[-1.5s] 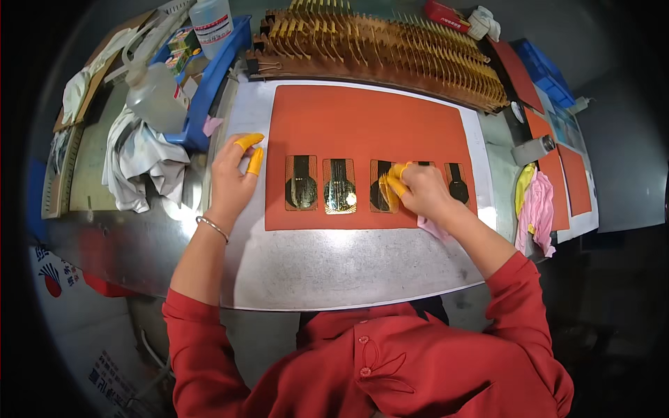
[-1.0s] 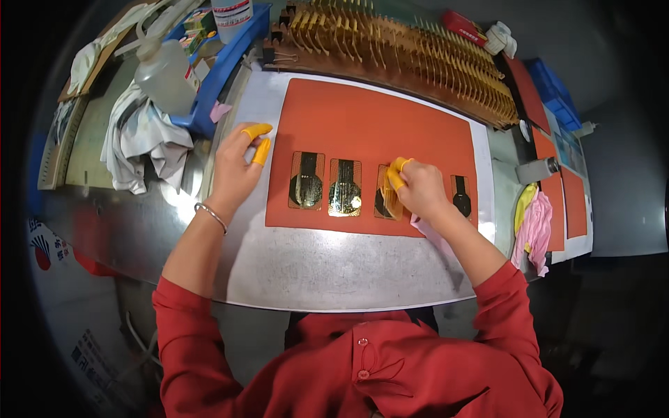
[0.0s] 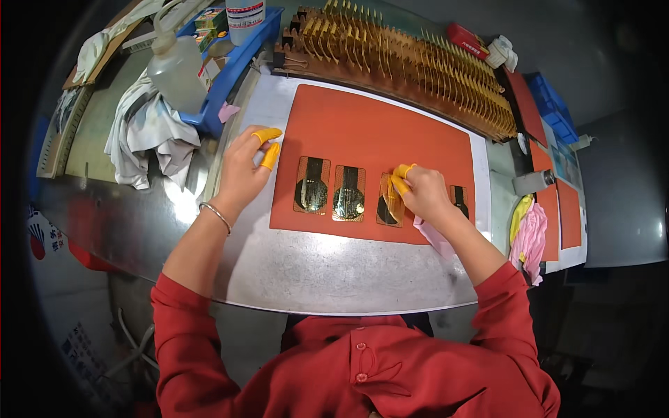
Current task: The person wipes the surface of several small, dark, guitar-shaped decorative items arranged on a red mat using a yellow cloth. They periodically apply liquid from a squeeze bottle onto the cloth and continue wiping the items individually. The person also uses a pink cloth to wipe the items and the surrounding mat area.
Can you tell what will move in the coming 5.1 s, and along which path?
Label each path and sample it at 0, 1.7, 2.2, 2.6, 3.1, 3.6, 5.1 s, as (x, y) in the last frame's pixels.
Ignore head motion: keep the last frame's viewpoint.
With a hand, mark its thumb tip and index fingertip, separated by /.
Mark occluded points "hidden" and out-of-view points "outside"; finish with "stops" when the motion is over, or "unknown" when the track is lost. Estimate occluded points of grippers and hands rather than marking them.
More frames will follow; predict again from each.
pink cloth with dark gray stain: (428, 230) (432, 226) (431, 227) (445, 229) (411, 265) (474, 283) (236, 44)
left hand: (269, 149)/(276, 133) (271, 149)/(276, 137) (268, 146)/(274, 135) (266, 145)/(271, 131) (400, 278)/(388, 270) (473, 276)/(473, 232) (202, 80)/(169, 73)
right hand: (399, 182)/(400, 179) (389, 193)/(390, 191) (390, 191)/(392, 188) (383, 225)/(383, 221) (427, 214)/(419, 212) (474, 241)/(467, 242) outside

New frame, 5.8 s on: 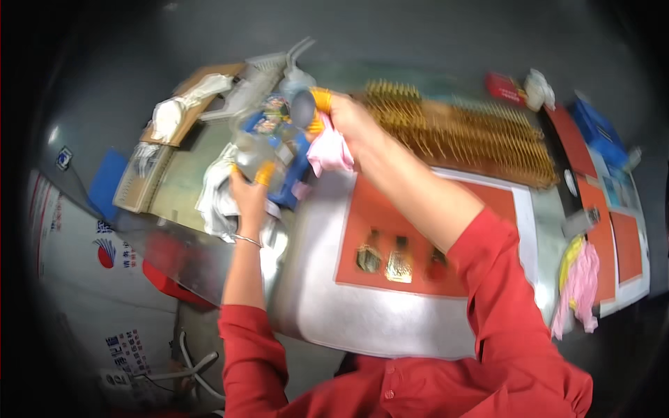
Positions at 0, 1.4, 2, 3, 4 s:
pink cloth with dark gray stain: (326, 144) (527, 312) (529, 306) (506, 301) (526, 295)
left hand: (268, 166)/(245, 159) (324, 206)/(317, 191) (325, 210)/(320, 196) (325, 207)/(323, 198) (324, 208)/(324, 200)
right hand: (309, 92)/(299, 101) (473, 269)/(474, 265) (472, 273)/(473, 268) (470, 256)/(471, 254) (473, 280)/(475, 277)

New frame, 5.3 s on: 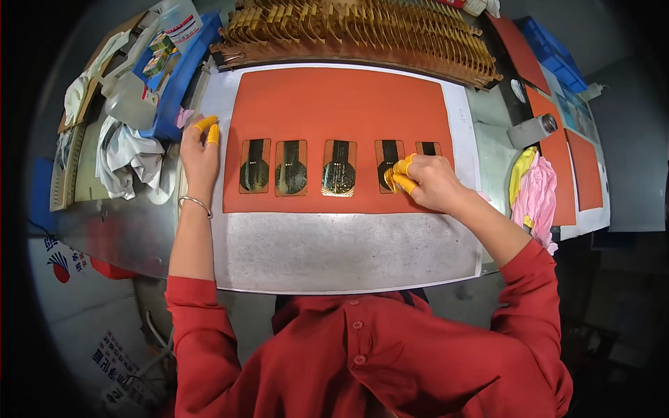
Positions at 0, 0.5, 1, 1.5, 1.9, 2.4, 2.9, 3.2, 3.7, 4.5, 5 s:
right hand: (400, 185)/(402, 182) (396, 172)/(397, 168) (398, 189)/(401, 185) (399, 164)/(403, 163) (401, 163)/(403, 158) (392, 153)/(395, 150) (391, 140)/(394, 137) (396, 143)/(397, 139) (395, 156)/(398, 152) (400, 148)/(401, 147) (392, 142)/(391, 139)

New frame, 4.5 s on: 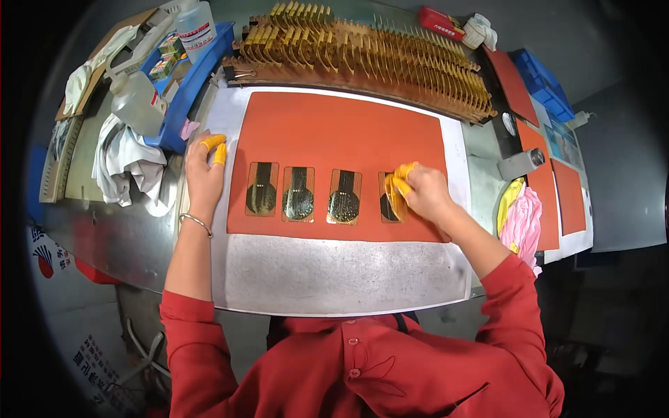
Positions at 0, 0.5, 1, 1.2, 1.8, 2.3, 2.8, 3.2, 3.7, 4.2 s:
pink cloth with dark gray stain: hidden hidden hidden hidden hidden hidden hidden (461, 247) (430, 225) (465, 241)
left hand: (220, 150)/(222, 139) (222, 147)/(224, 136) (219, 147)/(221, 136) (219, 148)/(221, 137) (218, 151)/(218, 141) (229, 152)/(221, 129) (421, 219)/(430, 168) (398, 181)/(395, 129) (208, 145)/(200, 125) (222, 151)/(220, 136)
right hand: (400, 179)/(400, 178) (392, 173)/(392, 170) (399, 215)/(401, 210) (400, 221)/(400, 215) (447, 217)/(450, 211) (542, 153)/(542, 151) (538, 159)/(540, 155) (433, 211)/(432, 205) (385, 190)/(388, 185) (405, 238)/(406, 230)

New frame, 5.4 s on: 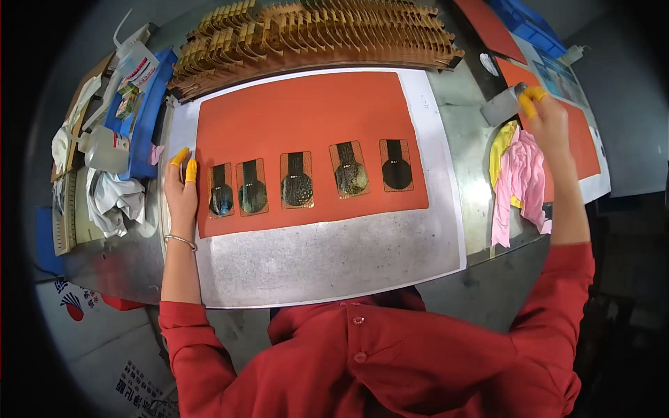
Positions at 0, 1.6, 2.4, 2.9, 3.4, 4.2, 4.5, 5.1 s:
pink cloth with dark gray stain: hidden (470, 222) (443, 210) (446, 204) (421, 188) (283, 148) (313, 128) (324, 110)
left hand: (191, 163)/(187, 150) (193, 165)/(191, 153) (188, 165)/(187, 156) (192, 163)/(191, 153) (237, 168)/(235, 156) (256, 146)/(262, 126) (270, 130)/(266, 116) (228, 115)/(271, 119)
right hand: (522, 104)/(522, 99) (403, 175)/(402, 171) (405, 168)/(405, 166) (396, 146)/(400, 144) (403, 138)/(391, 142) (272, 104)/(271, 124) (306, 82)/(300, 98) (309, 74)/(306, 94)

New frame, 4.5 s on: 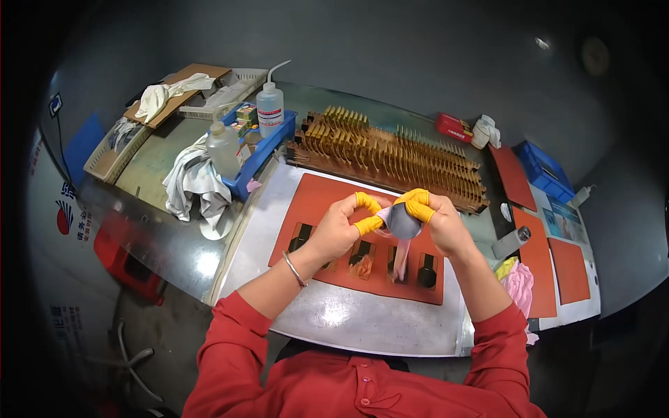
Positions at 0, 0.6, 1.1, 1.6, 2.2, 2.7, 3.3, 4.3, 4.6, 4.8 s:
pink cloth with dark gray stain: (402, 227) (413, 219) (399, 233) (393, 246) (386, 240) (382, 245) (386, 253) (413, 256) (406, 250) (407, 250)
left hand: (378, 218)/(378, 210) (354, 197)/(371, 212) (369, 223)/(378, 237) (374, 246)/(392, 253) (371, 250)/(370, 242) (361, 243)/(369, 236) (369, 235)/(366, 241) (398, 244)/(398, 237) (381, 236)/(379, 244) (386, 239)/(381, 248)
right hand: (408, 201)/(401, 208) (412, 198)/(407, 207) (430, 216)/(424, 225) (408, 249)/(403, 254) (389, 265)/(389, 267) (384, 269)/(384, 267) (370, 238)/(374, 250) (412, 243)/(409, 250) (425, 232)/(422, 241) (428, 234)/(427, 239)

